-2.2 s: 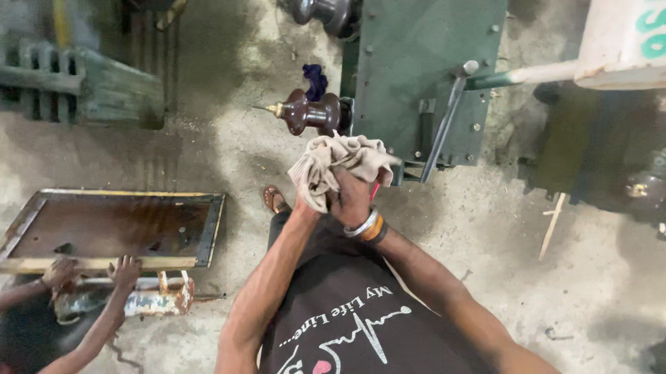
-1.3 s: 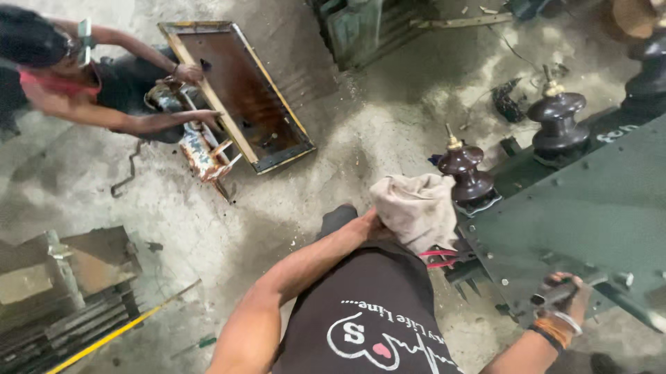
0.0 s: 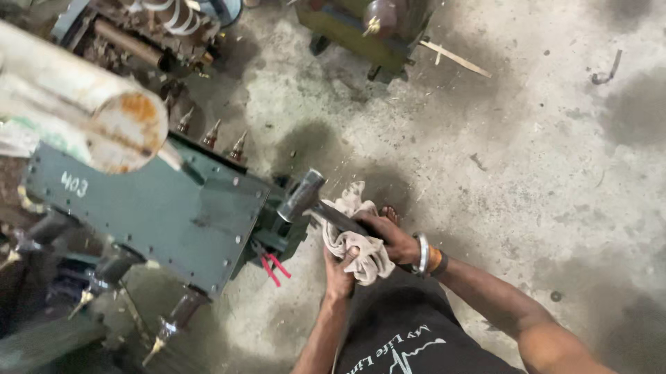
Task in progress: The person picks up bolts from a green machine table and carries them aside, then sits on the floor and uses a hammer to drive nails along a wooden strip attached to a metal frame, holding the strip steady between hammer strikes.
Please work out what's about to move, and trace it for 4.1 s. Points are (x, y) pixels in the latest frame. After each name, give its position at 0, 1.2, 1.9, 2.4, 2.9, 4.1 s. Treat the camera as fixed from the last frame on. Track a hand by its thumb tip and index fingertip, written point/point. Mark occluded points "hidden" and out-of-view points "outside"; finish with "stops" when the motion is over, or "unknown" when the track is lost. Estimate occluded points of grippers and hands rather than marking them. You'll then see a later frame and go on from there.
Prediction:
beige cloth rag: (354, 239) outside (557, 12) (554, 18) outside outside
steel hammer: (331, 213) outside (572, 3) (567, 6) outside outside
left hand: (355, 248)/(341, 228) outside/(448, 9) outside outside outside outside
right hand: (355, 250)/(346, 220) (451, 22)/(454, 0) (553, 23)/(550, 35) (551, 29)/(546, 43) outside outside/(520, 13)

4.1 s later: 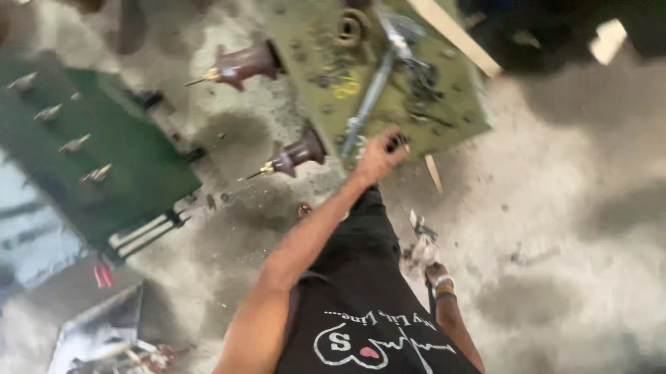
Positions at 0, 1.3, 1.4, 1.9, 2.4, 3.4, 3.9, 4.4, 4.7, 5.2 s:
beige cloth rag: (421, 249) (169, 270) (158, 275) (114, 287) (95, 279) (82, 304) stops
steel hammer: (427, 255) hidden hidden hidden (91, 279) (71, 300) (71, 300) (71, 300) (71, 300) (81, 283)
handful of dark bolts: (395, 142) outside outside outside (110, 364) (91, 362) (83, 346) (76, 332) (97, 302) (98, 302)
nail-like steel pin: hidden hidden hidden hidden hidden (109, 349) (101, 349) (92, 349) (98, 353) (111, 370)
left hand: (411, 147)/(406, 138) (171, 370)/(176, 366) outside outside (124, 350)/(127, 348) (108, 347)/(106, 346) (101, 309)/(101, 309) (93, 348)/(93, 351) (98, 351)/(94, 354) (110, 367)/(108, 369)
right hand: (417, 242)/(413, 244) (179, 282)/(191, 265) (169, 285)/(180, 268) (127, 294)/(133, 279) (99, 277)/(94, 269) (100, 346)/(104, 346) unknown

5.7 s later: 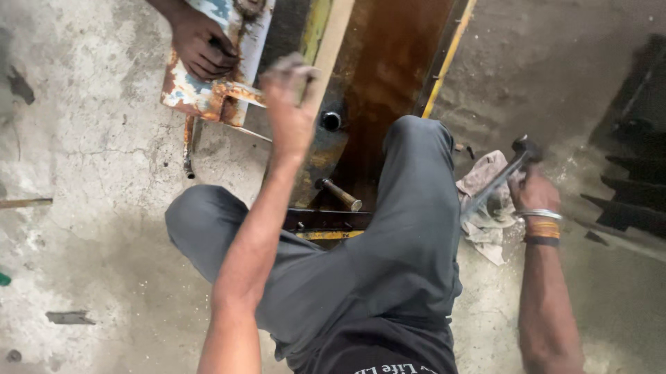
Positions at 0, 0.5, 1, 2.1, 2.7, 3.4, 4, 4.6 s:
steel hammer: (504, 175) (490, 173) stops
nail-like steel pin: (302, 75) (354, 78) (335, 48) (330, 48) (324, 52) (326, 45) (327, 39) (320, 41)
left hand: (317, 88)/(320, 75) (338, 94)/(324, 66) (308, 68)/(311, 54) (311, 65)/(312, 45) (312, 64)/(310, 43) (321, 58)/(327, 14) (317, 42)/outside (316, 49)/(319, 28)
right hand: (507, 173)/(516, 166) (357, 81)/(356, 74) (333, 53)/(338, 46) (329, 51)/(331, 43) (328, 48)/(328, 45) (330, 47)/(341, 11) (328, 47)/(335, 25) (321, 44)/(330, 41)

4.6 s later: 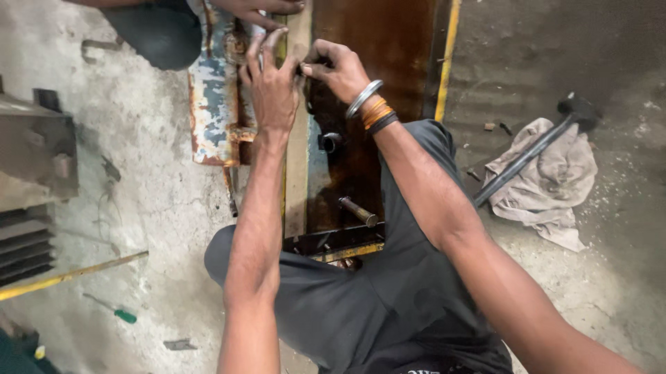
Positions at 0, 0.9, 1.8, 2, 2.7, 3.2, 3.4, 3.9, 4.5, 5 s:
steel hammer: (531, 152) (535, 144) (330, 119) (356, 103) (335, 122) (346, 106) (356, 107) (353, 81) (321, 111) (357, 104)
left hand: (304, 74)/(300, 55) (309, 69)/(301, 62) (312, 59)/(309, 54) (314, 59)/(309, 51) (314, 59)/(306, 53) (310, 60)/(308, 52) (306, 62)/(305, 52) (310, 57)/(307, 54) (302, 57)/(305, 42) (313, 57)/(306, 54)
right hand: (305, 69)/(313, 63) (509, 150)/(553, 148) (351, 136)/(345, 157) (360, 129)/(355, 148) (349, 136)/(347, 157) (352, 136)/(347, 156) (346, 139)/(346, 157) (342, 106)/(352, 119) (337, 137)/(340, 148) (352, 130)/(353, 144)

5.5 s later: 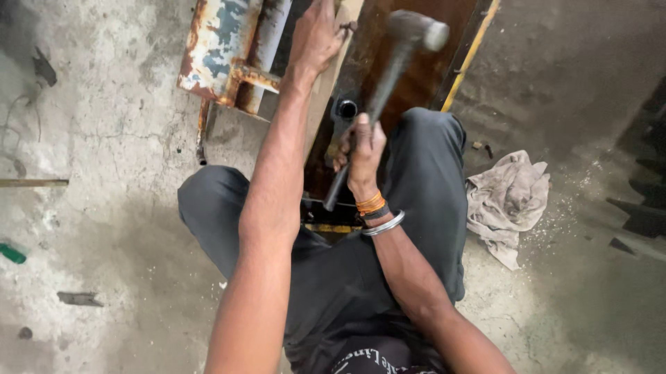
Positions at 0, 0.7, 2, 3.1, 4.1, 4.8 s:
steel hammer: (385, 85) (359, 88) (544, 204) stops
nail-like steel pin: hidden hidden (503, 123) (322, 108) stops
left hand: (350, 24)/outside (326, 94)/(310, 82) (312, 84)/(290, 65) (311, 103)/(310, 93) (312, 100)/(297, 77) (314, 107)/(296, 77)
right hand: (363, 113)/(354, 129) (351, 112)/(342, 131) (479, 120)/(490, 116) (324, 113)/(328, 106) (321, 110)/(321, 100) (320, 108)/(323, 102)

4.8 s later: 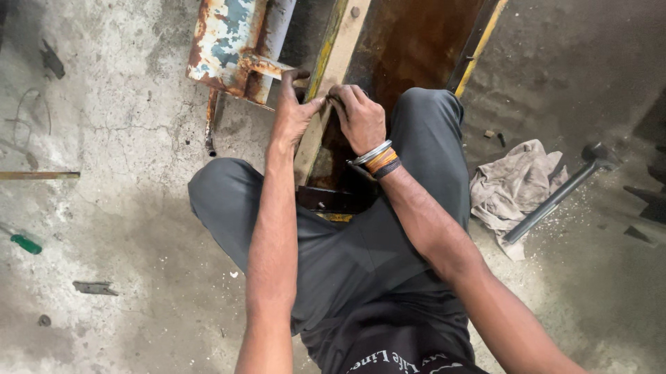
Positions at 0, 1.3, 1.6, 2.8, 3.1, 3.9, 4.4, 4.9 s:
nail-like steel pin: (331, 98) (333, 95) (331, 90) (332, 85) (331, 92) (334, 92) (338, 89) (323, 171)
left hand: (325, 99)/(307, 68) (309, 81)/(323, 75) (310, 85)/(321, 70) (318, 96)/(308, 57) (327, 103)/(325, 73) (302, 149)/(284, 112) (302, 160)/(294, 148) (306, 161)/(299, 159)
right hand: (332, 100)/(335, 93) (334, 94)/(334, 85) (333, 95)/(333, 83) (336, 97)/(330, 80) (334, 97)/(330, 79) (332, 93)/(342, 87) (334, 91)/(347, 81) (321, 170)/(332, 163)

